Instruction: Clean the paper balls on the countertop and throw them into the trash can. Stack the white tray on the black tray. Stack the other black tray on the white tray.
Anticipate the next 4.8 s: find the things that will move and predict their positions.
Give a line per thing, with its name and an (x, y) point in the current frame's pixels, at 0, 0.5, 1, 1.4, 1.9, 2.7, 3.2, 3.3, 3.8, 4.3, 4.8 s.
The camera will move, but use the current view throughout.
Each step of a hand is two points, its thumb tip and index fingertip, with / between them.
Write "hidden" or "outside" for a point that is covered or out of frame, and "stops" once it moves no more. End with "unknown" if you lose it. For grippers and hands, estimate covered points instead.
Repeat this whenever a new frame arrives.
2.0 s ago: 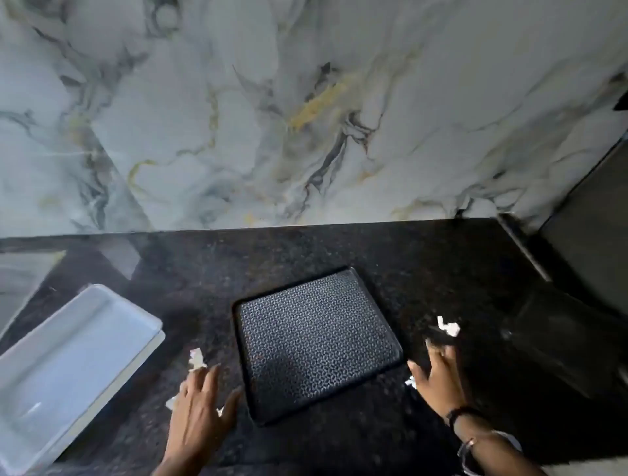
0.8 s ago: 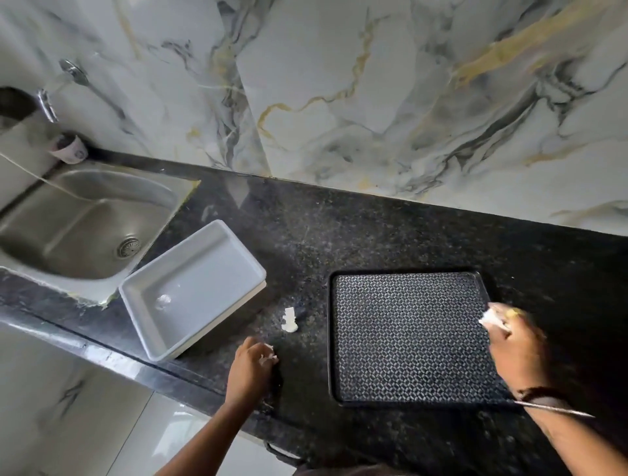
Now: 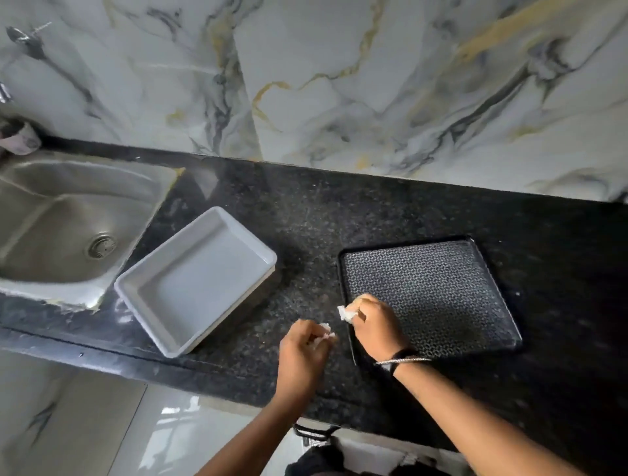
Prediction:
white paper ball: (346, 313) outside outside hidden hidden hidden hidden hidden hidden hidden hidden
large black textured tray: (428, 299) (428, 299) (428, 299) (428, 299) (415, 301) (421, 347) (424, 343) stops
white plastic tray: (196, 280) (196, 280) (196, 280) (196, 280) (196, 280) (196, 280) (208, 279) (235, 271) (428, 354) (418, 342) (418, 342)
left hand: (333, 339)/(327, 340) outside outside outside (365, 332)/(344, 329) (257, 316)/(248, 317) (166, 338)/(165, 337) (188, 335)/(189, 335) (354, 369)/(353, 374) (485, 342)/(475, 323) outside
right hand: (351, 315)/(349, 321) outside outside outside (504, 326)/(516, 320) (446, 335)/(462, 324) (274, 259)/(275, 256) (316, 265)/(314, 264) (517, 420)/(517, 416) (611, 393)/outside outside

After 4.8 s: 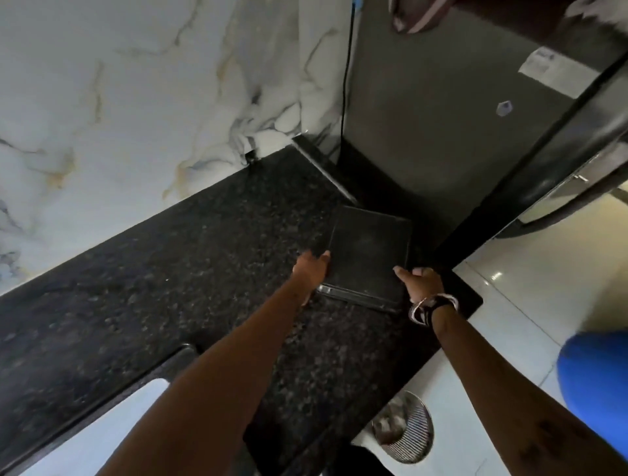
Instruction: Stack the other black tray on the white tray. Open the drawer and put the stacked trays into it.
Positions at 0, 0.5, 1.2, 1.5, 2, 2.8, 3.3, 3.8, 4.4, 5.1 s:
large black textured tray: (147, 432) (147, 432) (147, 432) (147, 432) (147, 432) (147, 432) (147, 432) (147, 432) outside outside
white plastic tray: (113, 447) (113, 447) (113, 447) (113, 447) (113, 447) (113, 447) (113, 447) (113, 447) outside outside
small black textured tray: (366, 257) (250, 248) outside outside outside (150, 443) (150, 443) (150, 443) outside outside
left hand: (329, 253)/(319, 263) (145, 232)/(208, 251) outside outside outside outside outside outside outside outside
right hand: (392, 266)/(409, 274) (287, 294)/(280, 274) outside outside outside outside outside outside outside outside

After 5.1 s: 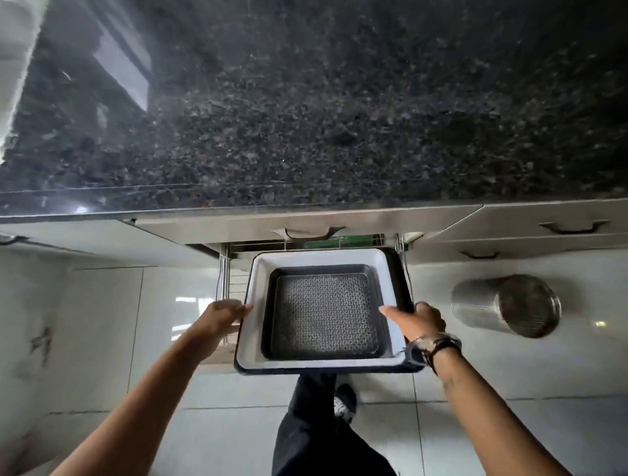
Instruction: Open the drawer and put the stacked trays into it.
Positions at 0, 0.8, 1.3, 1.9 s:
large black textured tray: (329, 312) (319, 293) (318, 295) hidden
white plastic tray: (322, 309) (315, 296) (314, 298) hidden
small black textured tray: (323, 313) (316, 295) (315, 299) hidden
wire rack drawer with beige front: (316, 329) (316, 329) (313, 326) (308, 242)
left hand: (255, 314)/(250, 325) (268, 300)/(244, 293) (231, 333)/(262, 354) (219, 225)/(263, 237)
right hand: (380, 306)/(403, 321) (372, 294)/(382, 296) (402, 323)/(398, 341) (425, 209)/(392, 231)

